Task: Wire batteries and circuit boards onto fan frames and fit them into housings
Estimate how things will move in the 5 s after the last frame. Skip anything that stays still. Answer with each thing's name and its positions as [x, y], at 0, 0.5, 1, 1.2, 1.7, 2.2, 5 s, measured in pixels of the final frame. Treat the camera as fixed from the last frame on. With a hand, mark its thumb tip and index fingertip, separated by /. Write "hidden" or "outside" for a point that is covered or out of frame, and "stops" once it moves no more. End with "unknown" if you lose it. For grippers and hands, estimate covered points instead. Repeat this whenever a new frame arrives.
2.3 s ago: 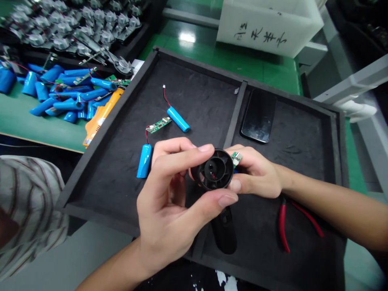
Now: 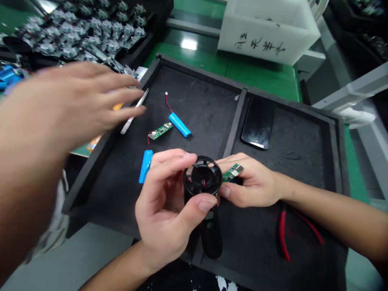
left hand: [215, 198]/[194, 159] [214, 195]/[197, 156] [214, 194]/[198, 157] [214, 193]/[198, 156] [209, 191]/[196, 156] [213, 191]/[196, 156] unknown
right hand: [217, 198]/[223, 203] [219, 198]/[222, 202] [218, 193]/[220, 199] [217, 193]/[219, 198] [218, 192]/[221, 199] [218, 191]/[222, 197] outside

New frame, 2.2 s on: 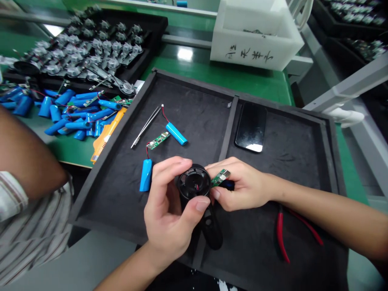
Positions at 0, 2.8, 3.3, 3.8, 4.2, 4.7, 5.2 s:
black handheld fan housing: [201, 202] hidden [175, 172] [173, 167] [174, 168] [180, 169] [181, 169]
green circuit board with USB port: [219, 178] hidden [188, 206] [183, 203] [183, 204] [184, 207] [184, 203]
blue cylindrical battery: [228, 185] hidden [203, 194] [200, 194] [196, 199] [196, 194] [200, 195]
small round black cap: hidden hidden hidden hidden [165, 164] [176, 162] [180, 162]
right hand: [212, 195]/[216, 201] outside unknown

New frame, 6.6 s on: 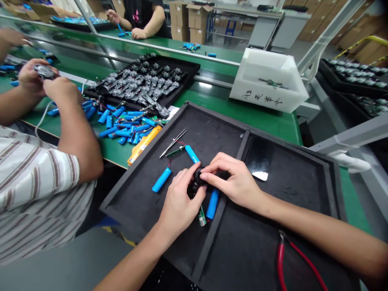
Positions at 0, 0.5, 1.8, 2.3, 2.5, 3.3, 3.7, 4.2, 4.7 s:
left hand: [202, 184]/[201, 163] [201, 185]/[199, 162] [198, 192]/[199, 170] [197, 187]/[197, 168] [196, 186]/[196, 167] [198, 189]/[198, 169] [195, 186]/[194, 167] [198, 192]/[195, 171] [198, 191]/[196, 171]
right hand: [203, 177]/[203, 175] [199, 176]/[206, 170] [202, 189]/[191, 172] [204, 181]/[189, 166] [203, 184]/[189, 165] [202, 186]/[191, 170] [206, 181]/[191, 165] [203, 190]/[191, 172] [203, 191]/[193, 172]

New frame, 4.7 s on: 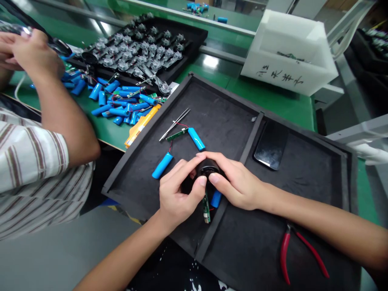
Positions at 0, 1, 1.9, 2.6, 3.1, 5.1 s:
black handheld fan housing: [203, 172] [203, 173] [204, 179] [202, 174] [204, 181] [177, 199]
green circuit board with USB port: [206, 209] [206, 209] [211, 211] [195, 209] [195, 209] [184, 215]
blue cylindrical battery: [216, 197] [215, 197] [219, 192] [213, 192] [212, 193] [204, 189]
metal tweezers: [175, 124] [175, 124] [175, 124] [175, 124] [175, 124] [241, 242]
small round black cap: [208, 167] [208, 168] [206, 162] [207, 166] hidden [179, 180]
left hand: [203, 178]/[202, 156] [203, 179]/[204, 158] [193, 168]/[200, 153] [207, 183]/[212, 155] [209, 189]/[218, 166] [169, 162]/[194, 165]
right hand: [210, 179]/[198, 157] [209, 178]/[198, 160] [216, 161]/[200, 146] [214, 184]/[203, 173] [219, 188]/[205, 178] [239, 259]/[217, 237]

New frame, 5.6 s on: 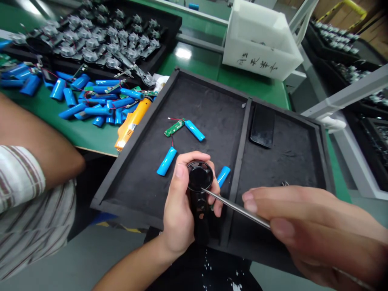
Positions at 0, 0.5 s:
metal tweezers: [273, 227] [266, 230]
right hand: [267, 226]/[253, 225] [259, 233]/[238, 222]

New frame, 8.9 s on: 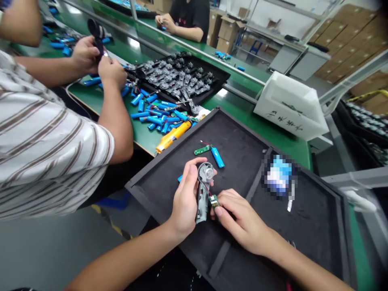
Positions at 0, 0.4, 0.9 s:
black handheld fan housing: [204, 190] [210, 195] [209, 195]
left hand: [194, 165]/[205, 161] [199, 168]/[210, 166] [202, 168]/[214, 168]
right hand: [214, 210]/[215, 221] [222, 212]/[223, 224] [224, 212]/[225, 223]

